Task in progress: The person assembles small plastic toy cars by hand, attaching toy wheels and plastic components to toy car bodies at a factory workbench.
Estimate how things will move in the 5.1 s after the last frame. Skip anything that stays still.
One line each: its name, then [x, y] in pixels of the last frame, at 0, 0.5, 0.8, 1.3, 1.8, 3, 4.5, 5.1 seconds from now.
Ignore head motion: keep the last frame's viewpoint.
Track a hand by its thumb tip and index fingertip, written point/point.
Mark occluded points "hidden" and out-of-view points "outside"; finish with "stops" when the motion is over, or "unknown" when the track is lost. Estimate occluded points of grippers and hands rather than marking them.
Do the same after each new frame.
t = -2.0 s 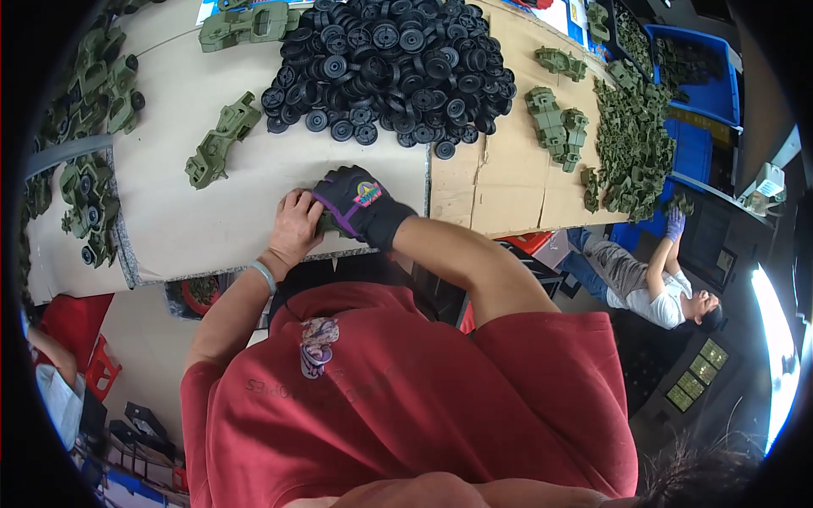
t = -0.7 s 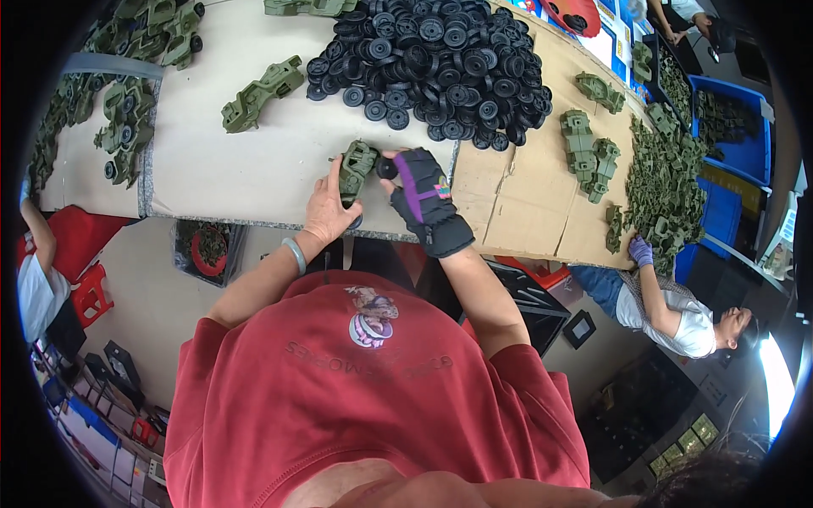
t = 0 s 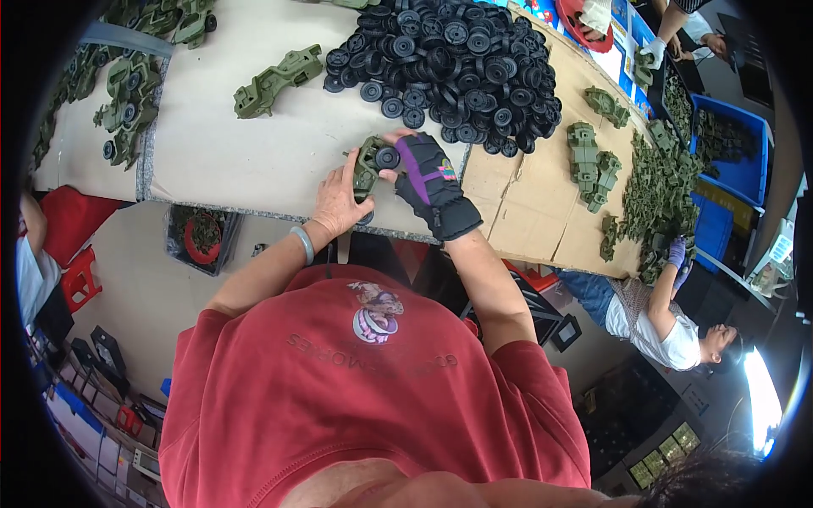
green toy car: [367, 170] [363, 173] [362, 166] [258, 57] [233, 25] stops
green toy car: [278, 81] [278, 81] [278, 81] [278, 81] [285, 75] [368, 174] [361, 188] [337, 175]
black toy wheel: hidden hidden hidden hidden hidden [400, 186] hidden [342, 207]
left hand: [369, 199]/[351, 145] [376, 200]/[356, 153] [378, 198]/[356, 152] [264, 86]/[241, 40] [275, 97]/[265, 55] [340, 183]/[350, 151] [345, 201]/[359, 173] [322, 174]/[348, 136]
right hand: [386, 166]/[390, 135] [376, 125]/[381, 119] [368, 124]/[375, 123] [409, 143]/[414, 133] [408, 157]/[429, 141] [405, 199]/[408, 182] [361, 176]/[365, 166] [375, 165]/[387, 160]

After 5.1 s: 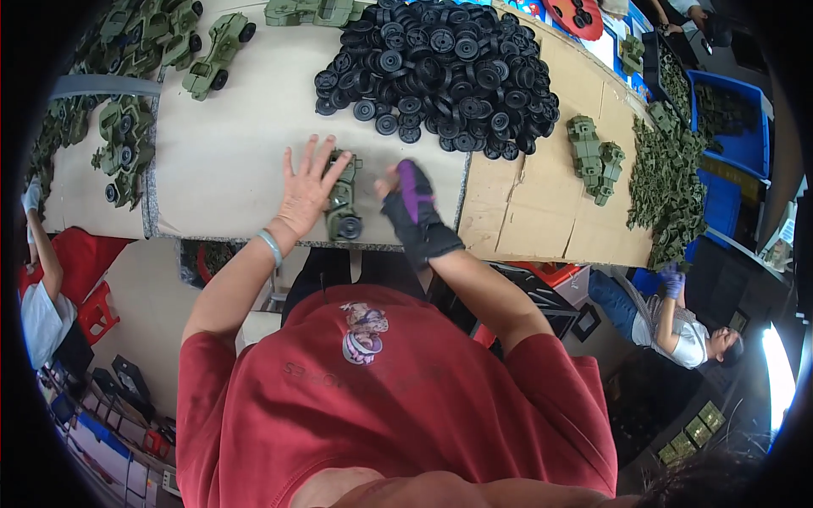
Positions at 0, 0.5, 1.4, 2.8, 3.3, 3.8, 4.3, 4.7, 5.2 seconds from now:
green toy car: [340, 196] [343, 182] [347, 186] [313, 183] [349, 203] [347, 207] [340, 207] [342, 210] [334, 206]
black toy wheel: hidden [411, 151] [361, 172] [304, 144] hidden hidden hidden hidden hidden
left hand: [325, 196]/[346, 157] [350, 215]/[324, 163] [353, 215]/[326, 167] [302, 190]/[293, 158] [323, 227]/[335, 184] [324, 230]/[340, 190] [335, 222]/[327, 191] [336, 224]/[328, 196] [323, 217]/[323, 182]
right hand: [377, 182]/[389, 175] [408, 157]/[416, 147] [369, 157]/[375, 140] [387, 141]/[387, 123] [375, 196]/[375, 168] [367, 209]/[359, 185] [347, 169]/[343, 155] [339, 193]/[333, 179] [344, 181]/[344, 168]

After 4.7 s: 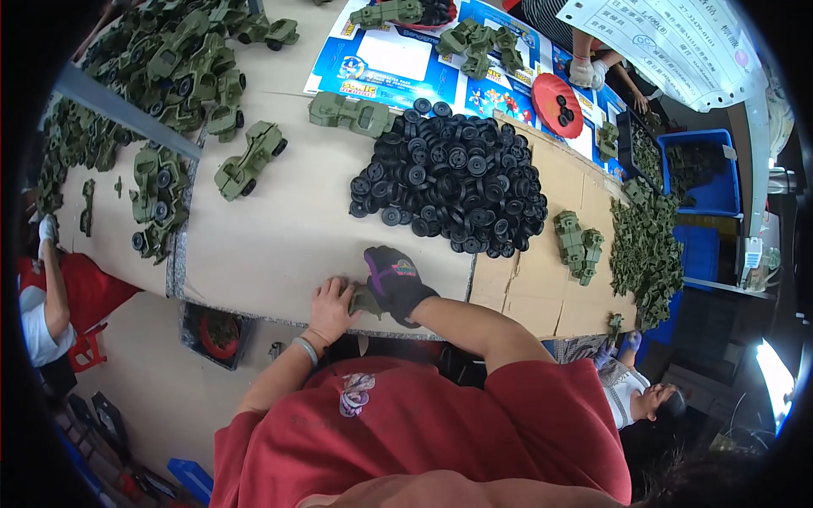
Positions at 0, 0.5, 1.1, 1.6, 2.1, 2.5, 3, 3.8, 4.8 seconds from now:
green toy car: [365, 300] [366, 299] [361, 276] [359, 273] [372, 288] [370, 279] [370, 284] [364, 290] [222, 75]
black toy wheel: hidden hidden [367, 313] [370, 315] [376, 328] [374, 322] [376, 326] hidden hidden
black toy wheel: hidden hidden hidden hidden [403, 282] [393, 273] [383, 278] hidden hidden
left hand: [358, 312]/[352, 287] [347, 305]/[350, 274] [355, 294]/[322, 264] [372, 290]/[342, 259] [386, 310]/[356, 266] [378, 303]/[357, 256] [380, 306]/[359, 260] [383, 307]/[356, 265] [222, 118]/[222, 91]
right hand: [366, 286]/[361, 273] [371, 276]/[371, 264] [392, 231]/[394, 215] [398, 253]/[393, 239] [400, 292]/[403, 271] [396, 285]/[392, 261] [388, 285]/[380, 262] [352, 261]/[356, 251] [440, 308]/[442, 298]

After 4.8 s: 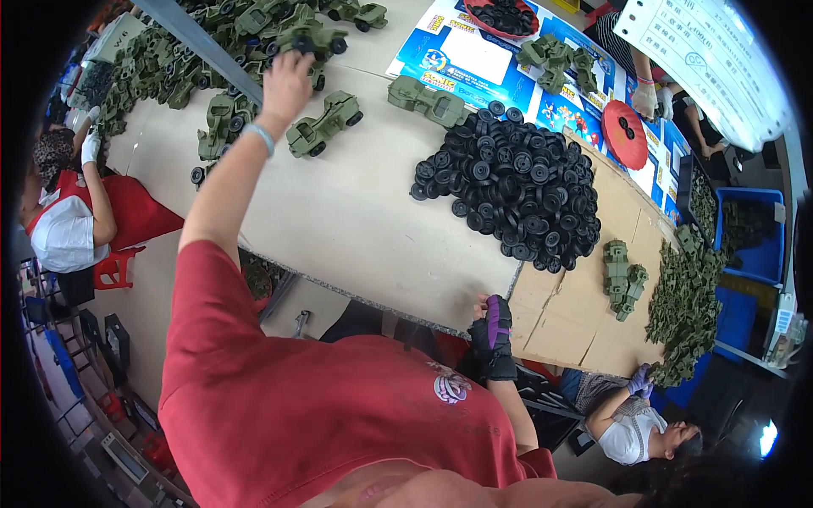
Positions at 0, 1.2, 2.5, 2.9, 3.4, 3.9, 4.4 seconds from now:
green toy car: [324, 123] [361, 237] [372, 230] [287, 56] hidden hidden hidden
green toy car: [309, 38] [356, 96] [356, 96] [356, 96] [368, 85] [296, 31] hidden
left hand: [300, 82]/[304, 57] [326, 255]/[332, 205] [345, 252]/[337, 209] [277, 63]/[286, 73] [387, 107]/[355, 98] [317, 48]/[314, 47] [359, 180]/[362, 171]
right hand: [475, 307]/[480, 298] [388, 263]/[385, 206] [411, 265]/[430, 213] [445, 287]/[456, 264] [450, 324]/[458, 304] [448, 328]/[458, 310] [571, 293]/[594, 283]

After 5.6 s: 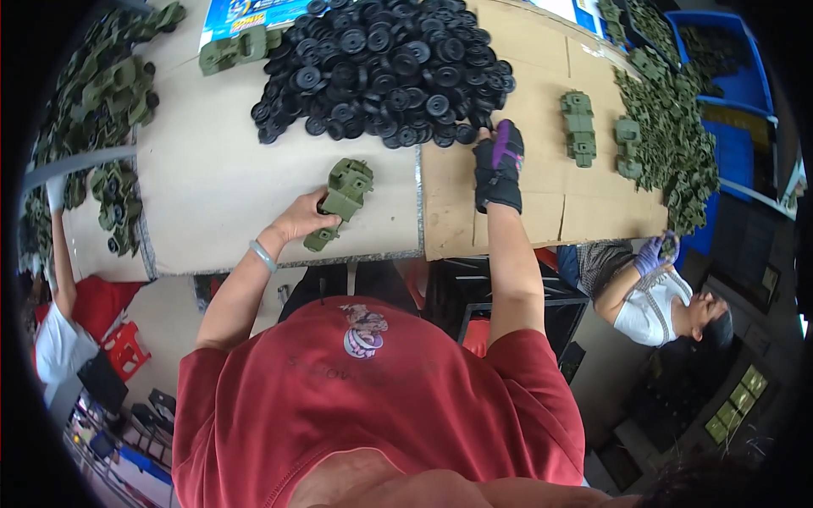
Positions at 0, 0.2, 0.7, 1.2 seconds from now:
black toy wheel: hidden [465, 151] [389, 198] [351, 196]
left hand: [338, 220]/[336, 196] [323, 220]/[320, 187] [330, 231]/[318, 175] [346, 227]/[325, 174]
right hand: [485, 132]/[495, 130] [458, 163]/[467, 157] [394, 212]/[390, 191] [353, 210]/[352, 180]

